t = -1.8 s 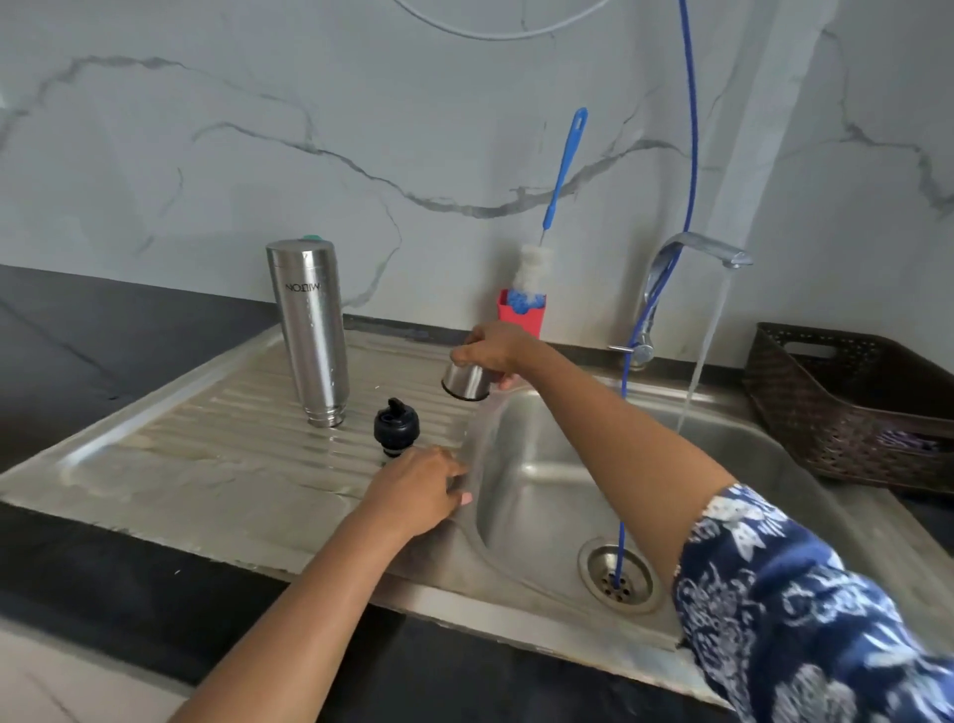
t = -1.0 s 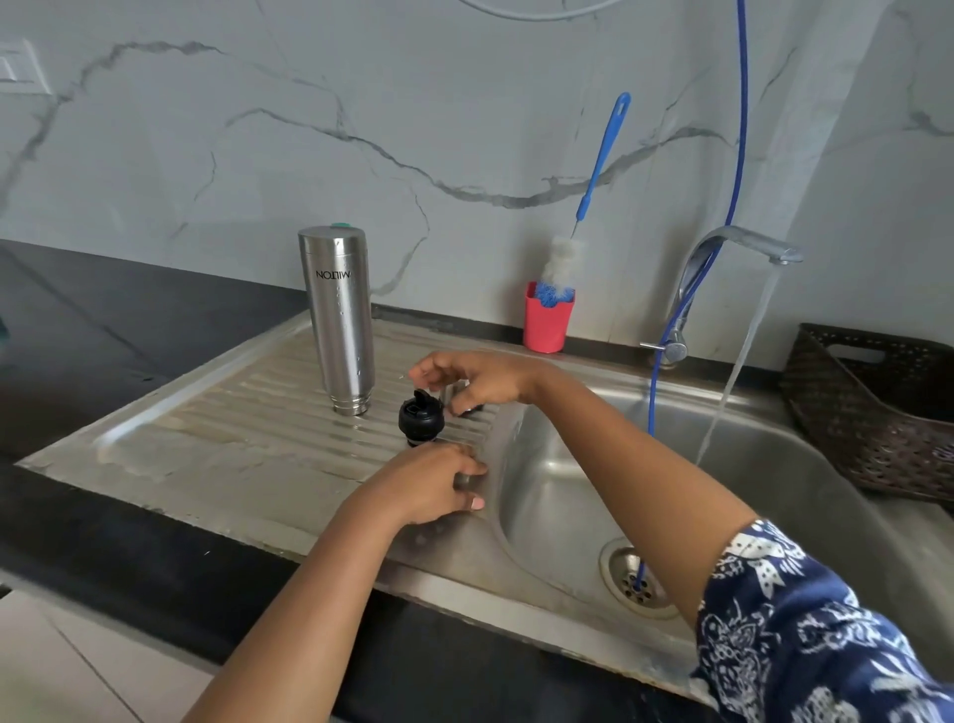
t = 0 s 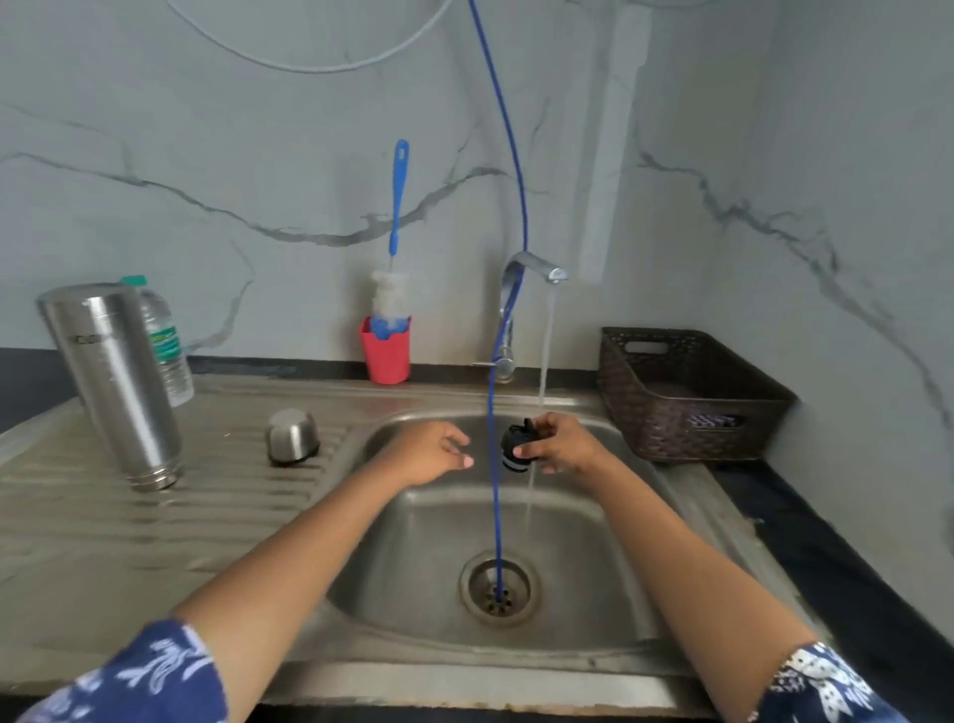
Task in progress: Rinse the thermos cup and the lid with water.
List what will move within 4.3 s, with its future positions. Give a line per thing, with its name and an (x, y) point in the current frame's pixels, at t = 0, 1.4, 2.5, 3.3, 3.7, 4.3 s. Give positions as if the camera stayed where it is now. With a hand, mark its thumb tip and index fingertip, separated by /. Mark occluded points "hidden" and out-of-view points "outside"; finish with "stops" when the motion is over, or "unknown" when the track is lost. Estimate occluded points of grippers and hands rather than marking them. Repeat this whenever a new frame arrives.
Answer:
black thermos stopper lid: (519, 446) (548, 441) (539, 440) stops
left hand: (470, 466)/(465, 446) (530, 446)/(532, 435) (524, 438)/(524, 436) (524, 442)/(522, 436) (527, 436)/(523, 435) (538, 439)/(527, 413)
right hand: (512, 455)/(523, 431) (554, 428)/(550, 445) (545, 427)/(539, 446) (546, 428)/(542, 441) (541, 435)/(542, 436) (553, 436)/(540, 443)

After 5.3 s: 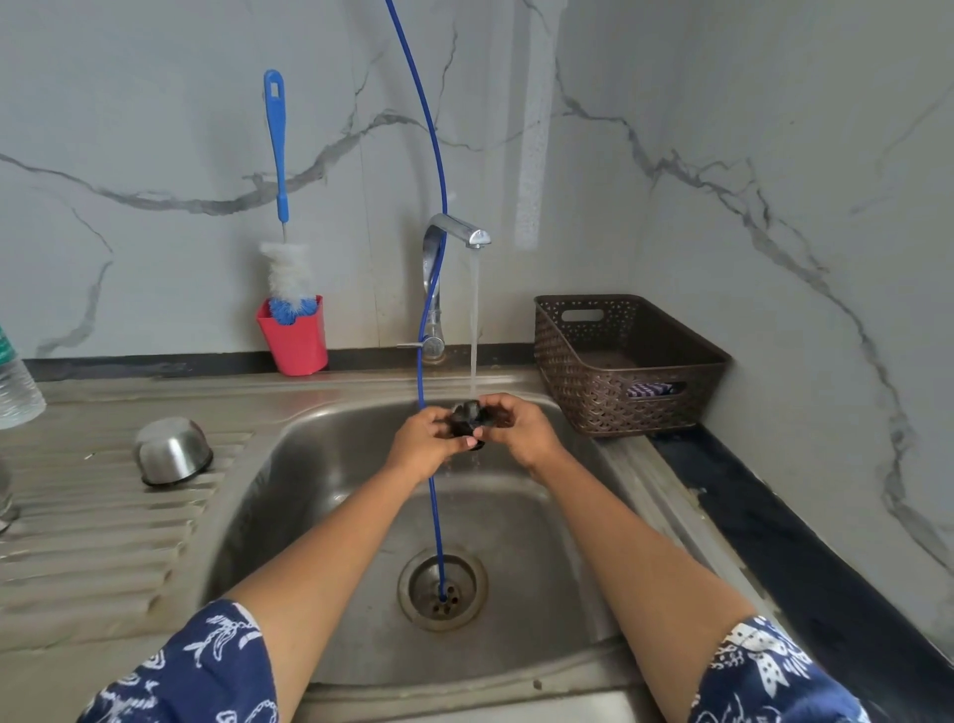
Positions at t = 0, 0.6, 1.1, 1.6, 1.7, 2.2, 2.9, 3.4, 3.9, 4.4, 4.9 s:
black thermos stopper lid: (468, 422) (475, 412) (465, 440) (442, 424) (434, 421) (407, 421) (404, 436) (409, 421) (399, 409) (391, 410) (413, 409)
left hand: (475, 447)/(459, 419) (475, 439)/(461, 402) (466, 455)/(458, 438) (440, 447)/(430, 415) (428, 451)/(421, 415) (407, 443)/(399, 400) (405, 445)/(402, 411) (409, 435)/(407, 393) (383, 425)/(378, 408) (380, 430)/(373, 416) (385, 461)/(371, 428)
right hand: (473, 438)/(473, 405) (482, 430)/(488, 397) (473, 447)/(478, 430) (448, 436)/(453, 409) (438, 438)/(442, 408) (419, 432)/(425, 401) (414, 467)/(407, 434) (415, 462)/(413, 418) (413, 416)/(420, 402) (408, 424)/(414, 408) (391, 428)/(413, 389)

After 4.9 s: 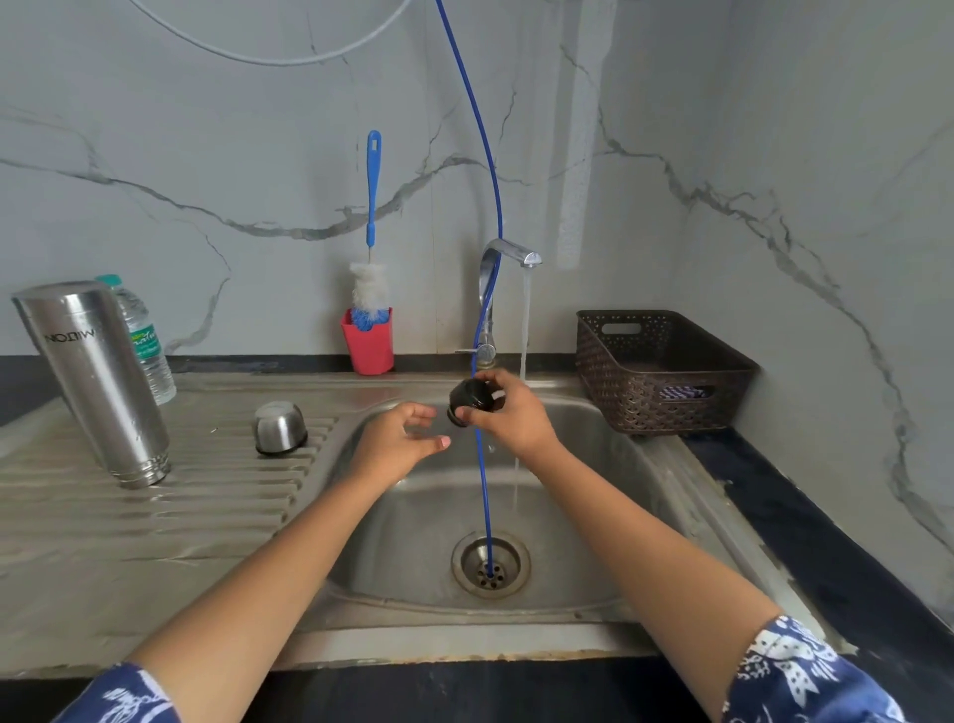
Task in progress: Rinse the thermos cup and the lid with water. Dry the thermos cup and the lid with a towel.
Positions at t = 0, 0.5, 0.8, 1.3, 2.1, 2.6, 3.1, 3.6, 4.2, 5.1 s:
black thermos stopper lid: (473, 401) (381, 432) (275, 459) (250, 480) stops
left hand: (449, 442)/(437, 416) (261, 496)/(247, 459) (201, 520)/(186, 498) (201, 517)/(183, 494) (369, 478)/(364, 443) (372, 470)/(346, 442) (372, 471)/(345, 442) (371, 481)/(342, 454) (218, 514)/(216, 496) (138, 364)/(56, 337)
right hand: (455, 415)/(472, 385) (373, 445)/(385, 408) (271, 476)/(275, 435) (241, 501)/(250, 449) (458, 370)/(481, 345) (481, 352)/(483, 333) (487, 347)/(490, 346) (461, 365)/(470, 371) (361, 505)/(380, 495) (375, 477)/(385, 467)

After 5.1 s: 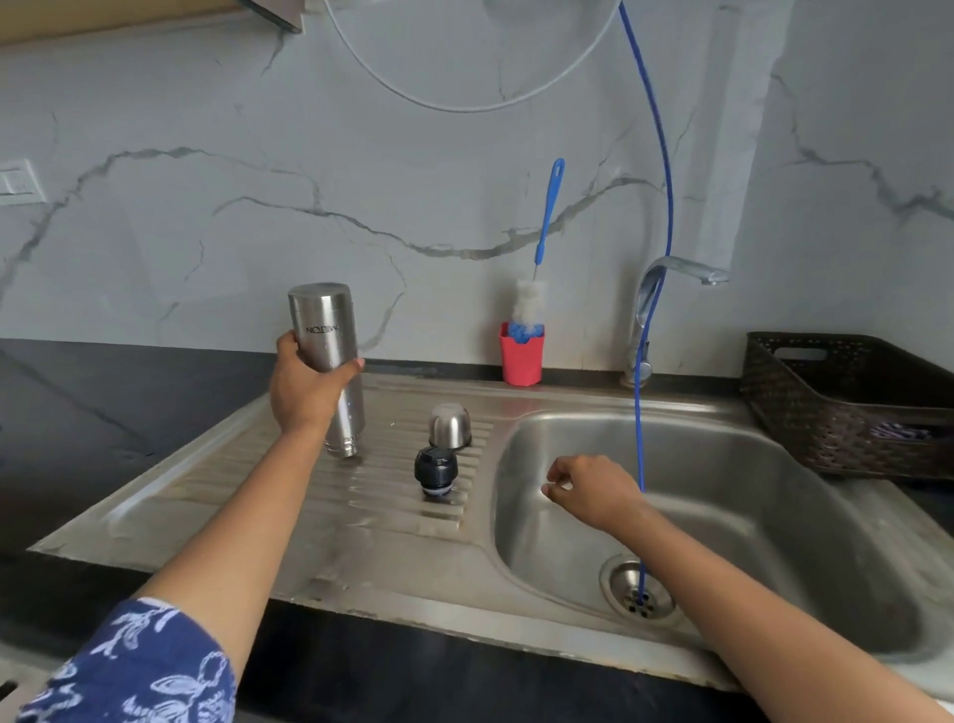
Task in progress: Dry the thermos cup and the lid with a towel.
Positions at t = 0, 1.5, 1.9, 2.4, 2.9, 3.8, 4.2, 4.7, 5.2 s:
tall steel thermos flask: (329, 368) (668, 433) (622, 409) (622, 408) (644, 408) (625, 426) (630, 439) (635, 428) (641, 466)
purple checked towel: (903, 432) (903, 432) (903, 432) (842, 396) (893, 307) (669, 308) (740, 355) (759, 344) (781, 385)
left hand: (361, 362)/(308, 337) (640, 471)/(639, 474) (628, 467)/(612, 445) (631, 471)/(623, 445) (652, 472)/(643, 446) (638, 454)/(623, 429) (637, 500)/(615, 414) (628, 477)/(615, 395) (656, 519)/(637, 430)
right hand: (544, 481)/(549, 474) (751, 352)/(745, 333) (846, 431)/(858, 435) (852, 422)/(830, 408) (870, 300)/(861, 290) (633, 319)/(619, 304) (698, 358)/(676, 330) (703, 342)/(720, 351) (719, 414)/(713, 361)

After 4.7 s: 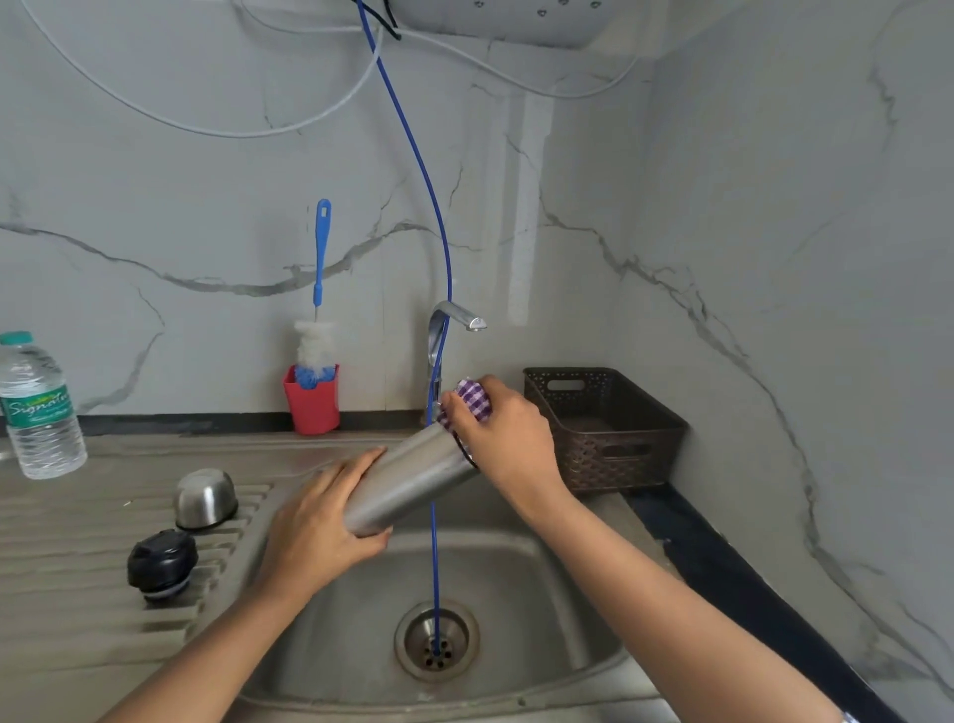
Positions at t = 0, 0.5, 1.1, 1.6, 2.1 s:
tall steel thermos flask: (402, 480) (406, 521) (404, 477) (422, 484) (384, 486)
purple checked towel: (468, 402) (470, 446) (493, 452) (546, 403) (402, 409)
left hand: (392, 535)/(381, 448) (411, 580)/(405, 483) (363, 535)/(374, 444) (412, 532)/(416, 482) (364, 459)/(413, 476)
right hand: (448, 393)/(470, 398) (457, 465)/(457, 411) (465, 393)/(476, 423) (578, 369)/(555, 367) (362, 447)/(362, 408)

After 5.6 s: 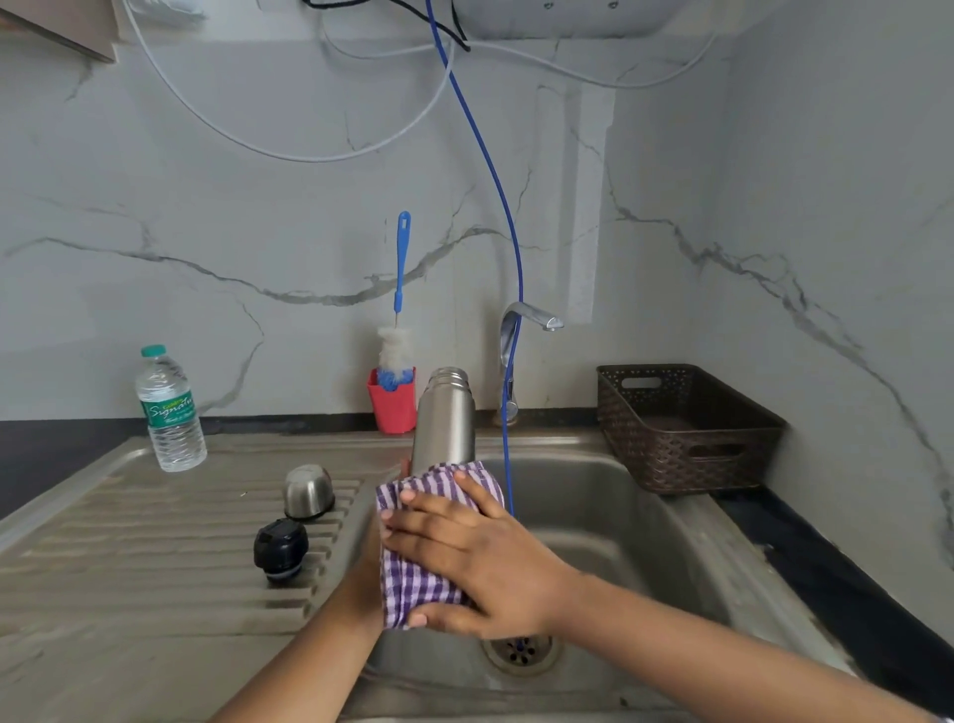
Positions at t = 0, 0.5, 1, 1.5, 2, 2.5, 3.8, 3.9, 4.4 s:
tall steel thermos flask: hidden (431, 490) (425, 462) (401, 463) (405, 438) (413, 426) (478, 452) (475, 463) (466, 468)
purple checked towel: (426, 544) (418, 401) (415, 512) (415, 488) (488, 514) (486, 521) (509, 361) (528, 400) (524, 419)
right hand: (411, 606)/(387, 527) (405, 422)/(399, 380) (404, 542)/(391, 469) (409, 510)/(415, 440) (520, 471)/(461, 471) (520, 473)/(463, 474) (488, 371)/(490, 339) (514, 345)/(489, 351) (498, 379)/(518, 374)

